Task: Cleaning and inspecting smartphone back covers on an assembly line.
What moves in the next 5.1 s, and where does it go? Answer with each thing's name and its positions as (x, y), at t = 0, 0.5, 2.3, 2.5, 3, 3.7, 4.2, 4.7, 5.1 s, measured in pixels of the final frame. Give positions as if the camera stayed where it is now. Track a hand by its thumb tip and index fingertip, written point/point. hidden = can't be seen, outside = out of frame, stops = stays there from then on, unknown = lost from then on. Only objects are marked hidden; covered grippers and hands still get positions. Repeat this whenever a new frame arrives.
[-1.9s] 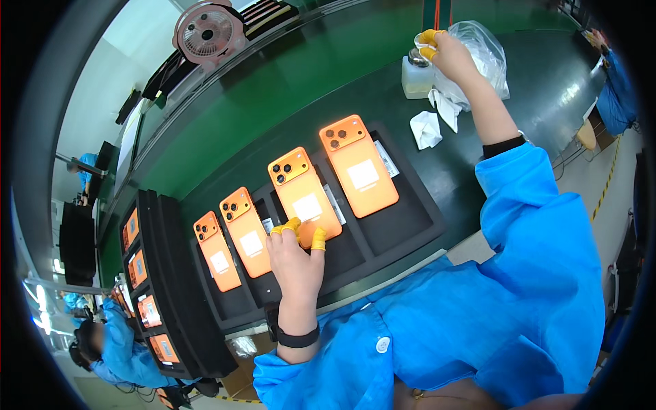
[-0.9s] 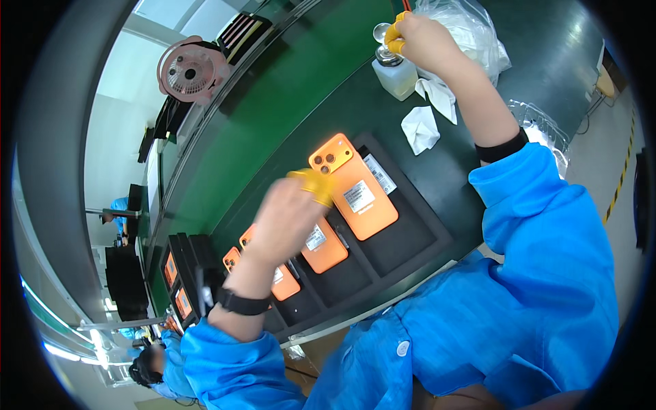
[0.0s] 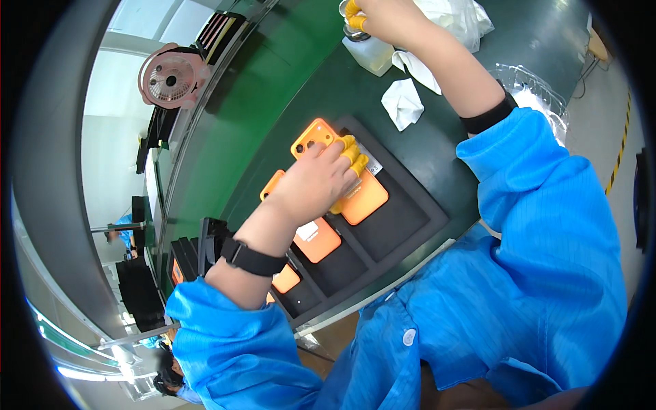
orange smartphone: (339, 171) (341, 170) (289, 171) (287, 167) (308, 171) (305, 164) (301, 174) (335, 164) (346, 179)
white cleaning wipe: hidden hidden (300, 179) (300, 184) (264, 161) (305, 180) (364, 151) (378, 114) (367, 108)
left hand: (334, 183)/(340, 175) (339, 194)/(340, 188) (317, 175)/(249, 147) (319, 175)/(249, 148) (332, 170)/(262, 147) (338, 176)/(272, 148) (324, 178)/(251, 151) (354, 191)/(367, 157) (352, 213)/(361, 174)
right hand: (356, 22)/(355, 19) (357, 22)/(354, 18) (313, 185)/(299, 172) (312, 191)/(296, 178) (282, 165)/(264, 156) (317, 185)/(303, 177) (361, 147)/(349, 136) (378, 89)/(359, 91) (368, 90)/(351, 84)

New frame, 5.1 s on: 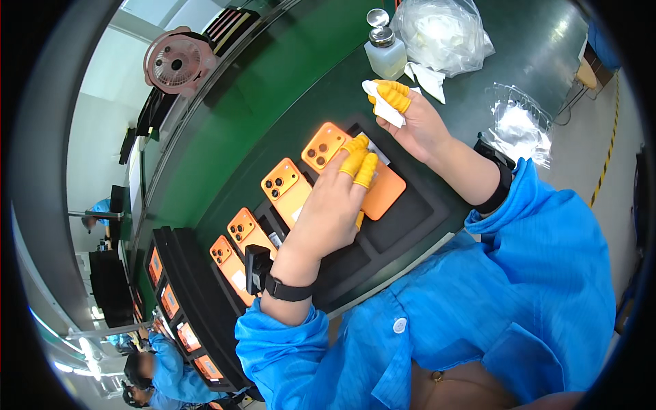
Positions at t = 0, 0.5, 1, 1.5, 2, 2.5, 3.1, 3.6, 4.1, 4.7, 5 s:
orange smartphone: (292, 198) (292, 198) (292, 198) (292, 198) (303, 207) (297, 205) (238, 282) (267, 253) (305, 252) (273, 249) (275, 240)
white cleaning wipe: (383, 105) (359, 228) (358, 269) (388, 21) (391, 13) (396, 10) (323, 84) (276, 238) (266, 236) (285, 235) (290, 211)
left hand: (355, 205)/(370, 166) (237, 321)/(248, 220) (259, 343)/(309, 245) (290, 246)/(294, 230) (328, 216)/(330, 207) (321, 217)/(327, 200) (291, 271)/(217, 245) (315, 246)/(246, 222) (341, 245)/(282, 219) (321, 250)/(253, 224) (319, 243)/(253, 211)
right hand: (388, 89)/(372, 82) (333, 225)/(317, 210) (337, 269)/(327, 253) (380, 14)/(379, 11) (392, 17)/(393, 10) (401, 11)/(401, 5) (311, 71)/(305, 58) (299, 243)/(279, 236) (292, 235)/(272, 231) (304, 241)/(291, 224) (293, 224)/(276, 195)

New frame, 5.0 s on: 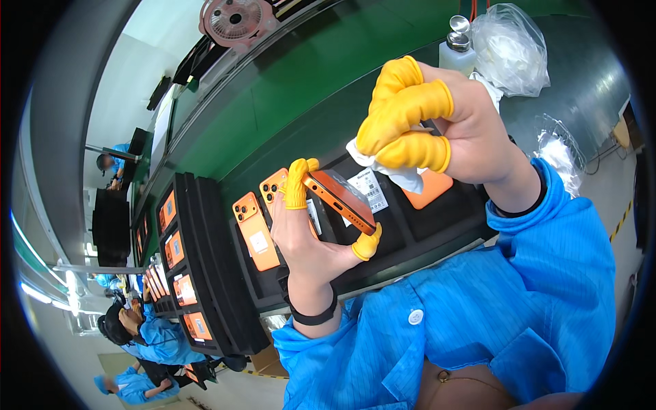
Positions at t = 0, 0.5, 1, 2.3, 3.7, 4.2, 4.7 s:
orange smartphone: (340, 200) (345, 166) (333, 173) stops
orange smartphone: (279, 195) (279, 195) (279, 195) (291, 212) (259, 231) (293, 250) (298, 246)
white cleaning wipe: (384, 166) (401, 127) (406, 121) (455, 38) (458, 27) (331, 214) (315, 261)
left hand: (370, 217)/(312, 169) (357, 214)/(372, 193) (277, 235)/(284, 216) (288, 225)/(294, 219) (290, 226)/(247, 202) (336, 246)/(275, 221) (357, 249)/(291, 223)
right hand: (385, 180)/(373, 147) (390, 109)/(374, 90) (398, 106)/(386, 88) (453, 33)/(459, 29) (467, 16)/(461, 7) (335, 222)/(321, 203) (337, 268)/(322, 261)

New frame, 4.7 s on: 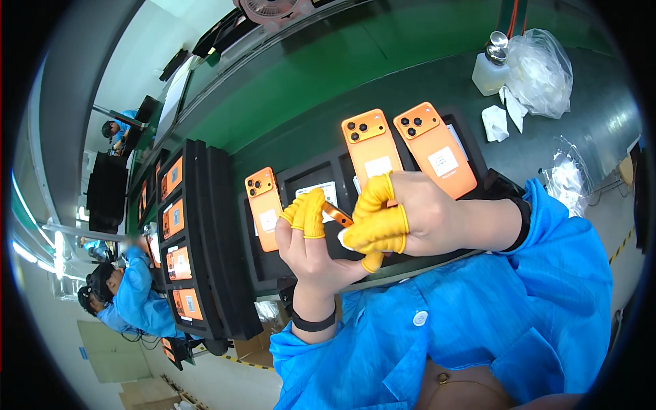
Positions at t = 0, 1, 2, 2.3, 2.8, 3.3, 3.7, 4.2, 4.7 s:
orange smartphone: (338, 216) (324, 218) (321, 201) (309, 182) (314, 190) stops
orange smartphone: (265, 209) (265, 209) (265, 209) (265, 209) (265, 209) (269, 208) (264, 209) (261, 223) (332, 238)
white cleaning wipe: (345, 239) (394, 196) (339, 225) (357, 195) (352, 185) (349, 189) (352, 180) (354, 182) (342, 207)
left hand: (381, 234)/(319, 197) (353, 230)/(309, 199) (356, 225)/(313, 190) (313, 194)/(288, 162) (296, 220)/(309, 210) (262, 228)/(275, 214) (258, 230)/(268, 220) (286, 240)/(243, 208) (336, 249)/(295, 218)
right hand: (367, 248)/(353, 238) (376, 184)/(367, 176) (364, 228)/(354, 221) (379, 216)/(367, 202) (368, 203)/(358, 187) (369, 207)/(357, 193) (370, 198)/(360, 182) (368, 199)/(358, 183) (360, 221)/(347, 202)

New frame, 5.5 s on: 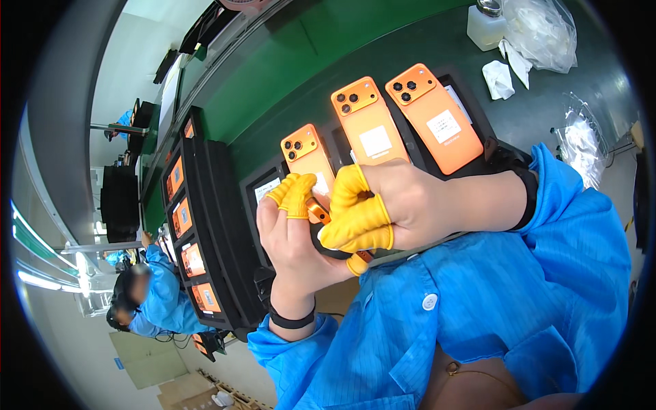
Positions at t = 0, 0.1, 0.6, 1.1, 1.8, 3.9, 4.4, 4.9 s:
orange smartphone: (323, 218) (319, 221) (295, 241) (283, 240) (264, 201) stops
white cleaning wipe: (324, 236) (331, 248) (368, 240) (367, 230) (366, 224) hidden (516, 88) (512, 38)
left hand: (365, 232)/(315, 185) (364, 232)/(303, 183) (342, 241)/(294, 202) (335, 247)/(292, 210) (267, 223)/(279, 202) (435, 188)/(393, 148) (447, 189)/(417, 132) (447, 192)/(423, 144)
right hand: (352, 250)/(334, 244) (360, 257)/(340, 254) (376, 253)/(362, 245) (366, 235)/(356, 220) (362, 227)/(350, 215) (507, 89)/(503, 62) (514, 95)/(518, 81) (513, 26)/(487, 22)

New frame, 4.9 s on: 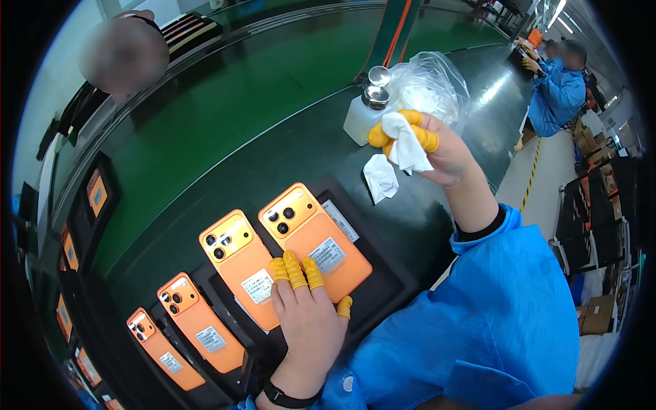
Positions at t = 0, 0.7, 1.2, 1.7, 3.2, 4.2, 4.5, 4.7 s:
white cleaning wipe: (406, 143) (308, 273) (309, 280) (297, 306) (268, 199) (288, 248) (287, 231) (298, 197)
left hand: (343, 304)/(306, 269) (308, 299)/(302, 283) (299, 299)/(298, 286) (310, 298)/(296, 288) (350, 303)/(309, 272) (352, 306)/(305, 268) (351, 303)/(305, 266) (350, 299)/(308, 270)
right hand: (410, 131)/(376, 126) (300, 251)/(292, 246) (300, 269)/(284, 272) (308, 308)/(288, 296) (286, 199)/(282, 194) (305, 243)/(300, 231) (302, 217)/(296, 213) (309, 191)/(304, 184)

